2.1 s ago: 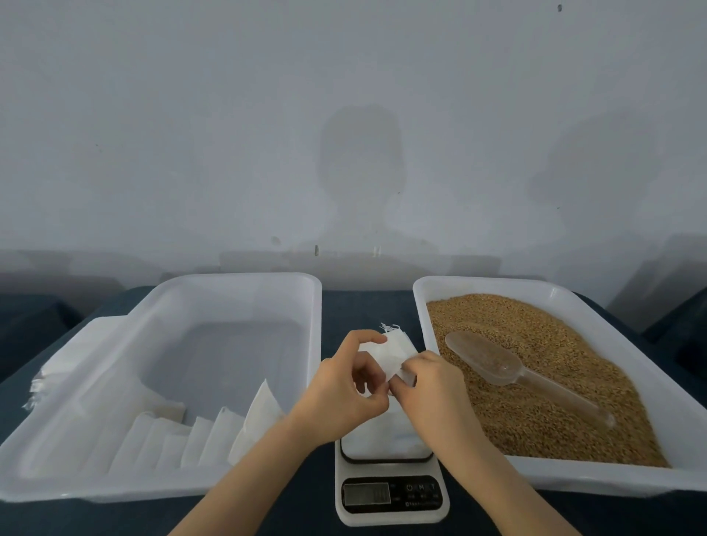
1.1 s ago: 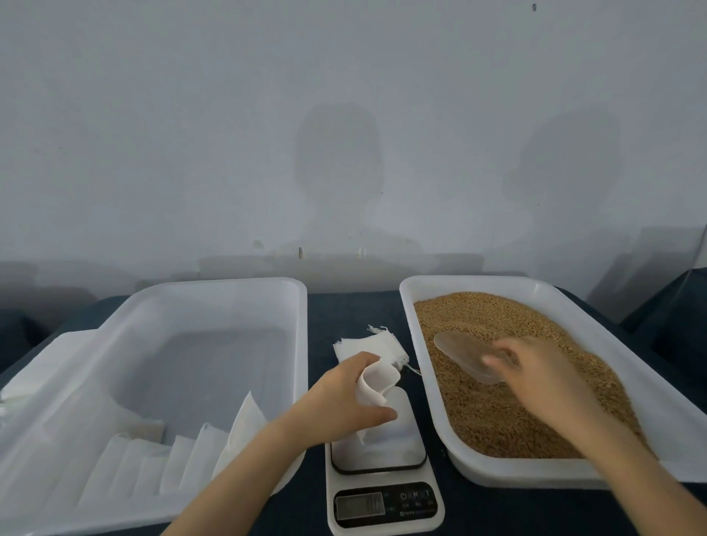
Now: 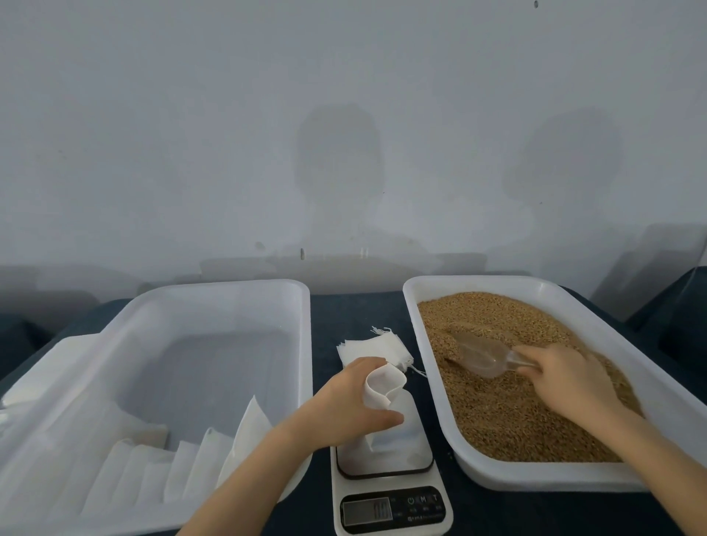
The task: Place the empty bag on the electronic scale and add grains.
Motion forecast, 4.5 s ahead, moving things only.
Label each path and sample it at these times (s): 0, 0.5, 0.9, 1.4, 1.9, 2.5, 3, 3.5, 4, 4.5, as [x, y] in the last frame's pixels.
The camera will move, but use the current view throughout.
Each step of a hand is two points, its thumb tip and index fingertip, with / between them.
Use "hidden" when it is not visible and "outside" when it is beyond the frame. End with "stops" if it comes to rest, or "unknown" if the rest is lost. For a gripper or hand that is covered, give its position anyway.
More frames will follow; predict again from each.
clear plastic scoop: [499, 358] [531, 365] [537, 349] [468, 355] [446, 365] [424, 361] [407, 353] [548, 334] [525, 400] [545, 399]
small white drawstring bag: [382, 400] [383, 401] [385, 404] [383, 405] [381, 415] [380, 419] [380, 415] stops
left hand: [404, 411]/[392, 354] [403, 414]/[393, 359] [409, 418]/[399, 369] [412, 419]/[394, 368] [415, 416]/[398, 374] [413, 408]/[392, 379] [406, 402]/[392, 383] [406, 400]/[387, 375] stops
right hand: [517, 363]/[507, 344] [556, 385]/[544, 362] [572, 371]/[552, 339] [497, 350]/[475, 339] [469, 341]/[448, 338] [444, 324]/[437, 335] [468, 304]/[453, 316] [625, 345]/[584, 314] [553, 398]/[525, 373] [582, 418]/[560, 386]

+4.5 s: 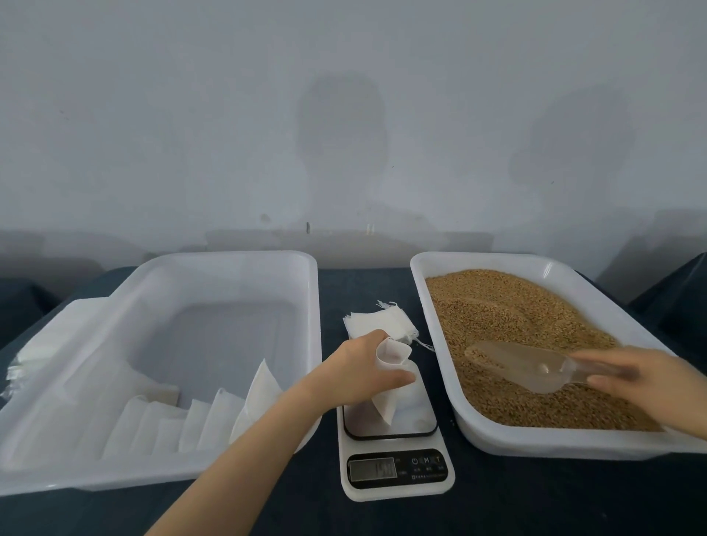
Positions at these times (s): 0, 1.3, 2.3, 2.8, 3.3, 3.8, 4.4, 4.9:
clear plastic scoop: [550, 370] [444, 322] [560, 307] [543, 378] [553, 370] [549, 357] [457, 327] [454, 325]
right hand: [585, 390]/[565, 359] [463, 292]/[438, 287] [629, 312]/[600, 293] [587, 391]/[558, 361] [603, 380]/[585, 354] [601, 371]/[576, 339] [489, 309]/[474, 300] [485, 304]/[463, 290]

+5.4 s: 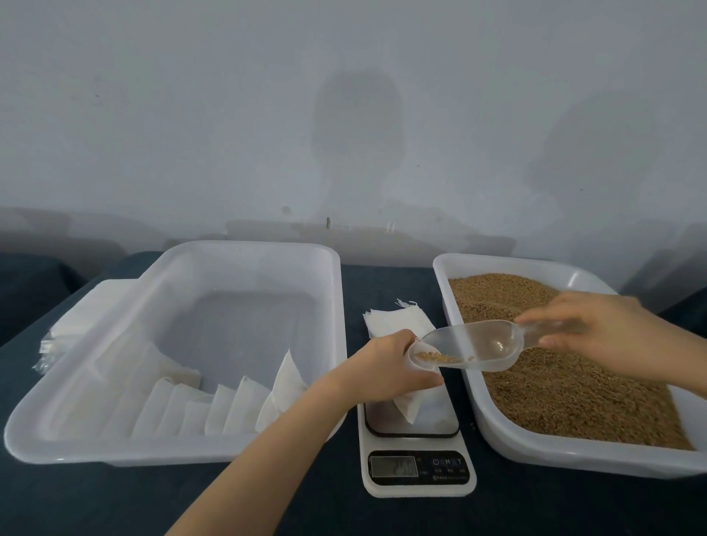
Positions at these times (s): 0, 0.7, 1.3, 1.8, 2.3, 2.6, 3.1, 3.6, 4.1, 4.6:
clear plastic scoop: [495, 344] [525, 343] [531, 348] stops
small white drawstring bag: [411, 389] [415, 381] [413, 386] [432, 365] [422, 361] [412, 367] stops
left hand: [443, 371]/[424, 351] [442, 369]/[422, 347] [440, 364]/[427, 350] [426, 343]/[416, 332] [399, 336]/[400, 334] [395, 342]/[394, 343] [400, 345]/[392, 343] stops
right hand: [530, 343]/[506, 320] [549, 357]/[541, 343] [414, 383]/[405, 351] [435, 339]/[439, 337] [437, 339]/[438, 337] [430, 350]/[428, 343] [431, 351]/[428, 334] stops

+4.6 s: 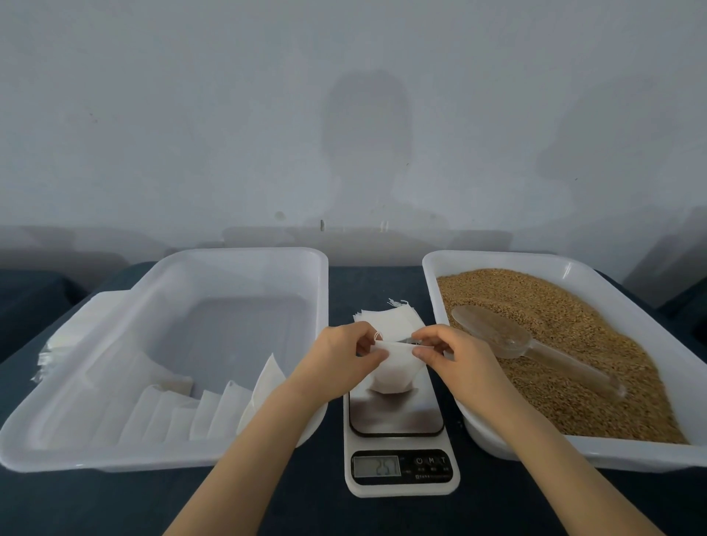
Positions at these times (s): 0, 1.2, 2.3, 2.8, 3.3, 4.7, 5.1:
small white drawstring bag: [394, 368] [244, 299] [172, 376] stops
small white drawstring bag: hidden hidden [396, 321] [399, 322] [403, 319] [402, 382] [408, 352]
left hand: [382, 346]/[377, 341] [245, 285]/[236, 292] [380, 301]/[369, 292] [379, 335]/[383, 334] [384, 306]/[383, 309] [398, 360]/[404, 365] [412, 351]/[409, 354]
right hand: [414, 348]/[410, 334] [439, 323]/[427, 316] [470, 318]/[458, 312] [469, 319]/[459, 314] [469, 320]/[459, 314] [414, 342]/[406, 330] [403, 339]/[399, 337]

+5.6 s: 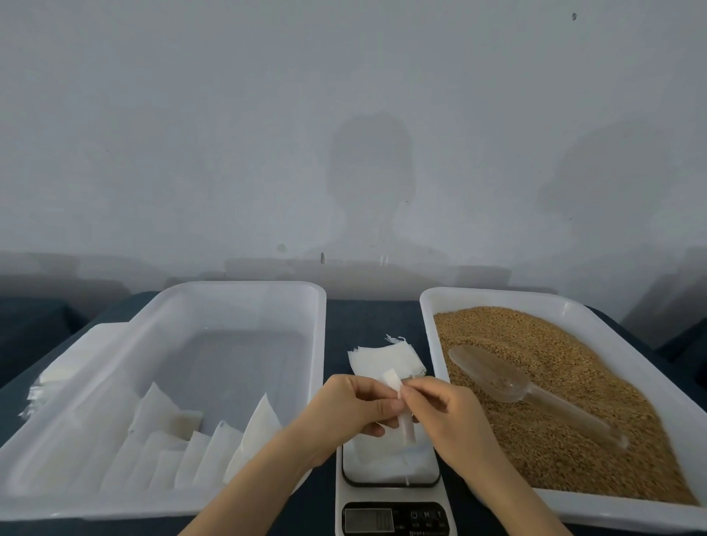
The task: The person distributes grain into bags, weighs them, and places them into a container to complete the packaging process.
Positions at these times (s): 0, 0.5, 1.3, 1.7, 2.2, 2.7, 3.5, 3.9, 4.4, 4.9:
clear plastic scoop: [518, 385] [518, 385] [518, 385] [518, 385] [518, 385] [518, 385] [518, 385] [518, 386] [576, 373] [528, 384]
small white drawstring bag: [402, 409] [395, 407] [396, 405] [393, 403] [398, 410] [404, 408] [396, 413] [395, 426] [395, 424] [395, 418]
left hand: [405, 403]/[407, 406] [395, 397]/[399, 401] [386, 383]/[392, 388] [388, 383]/[395, 391] [394, 398]/[400, 412] [406, 409]/[409, 407] [414, 419]/[415, 380] [408, 433]/[415, 371] [409, 435]/[408, 387] [409, 430]/[407, 382]
right hand: [402, 391]/[390, 400] [395, 386]/[391, 376] [396, 396]/[394, 374] [392, 393]/[398, 380] [398, 405]/[398, 413] [402, 397]/[413, 405] [426, 375]/[422, 384] [529, 409]/[530, 390] [616, 388]/[578, 348] [548, 394]/[532, 363]

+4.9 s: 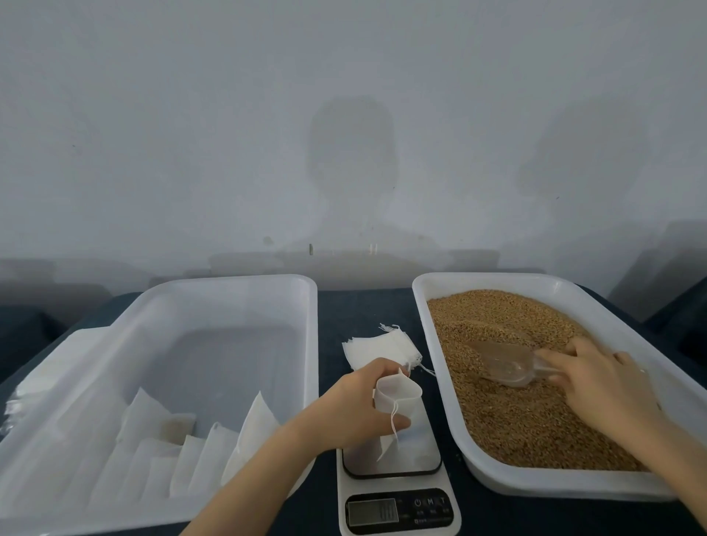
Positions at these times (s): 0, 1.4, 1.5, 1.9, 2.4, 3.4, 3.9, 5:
clear plastic scoop: [524, 365] [471, 356] [471, 355] [465, 360] [454, 357] [422, 357] [437, 352] [550, 363]
left hand: [409, 420]/[404, 371] [414, 411]/[398, 364] [412, 409]/[396, 363] [412, 407]/[397, 367] [416, 404]/[400, 366] [410, 401]/[396, 368] [406, 401]/[392, 371] [402, 401]/[390, 375]
right hand: [544, 374]/[527, 344] [505, 347]/[477, 326] [501, 343]/[474, 325] [493, 338]/[464, 321] [476, 328]/[447, 323] [489, 311]/[460, 328] [517, 324]/[465, 315] [587, 364]/[543, 337]

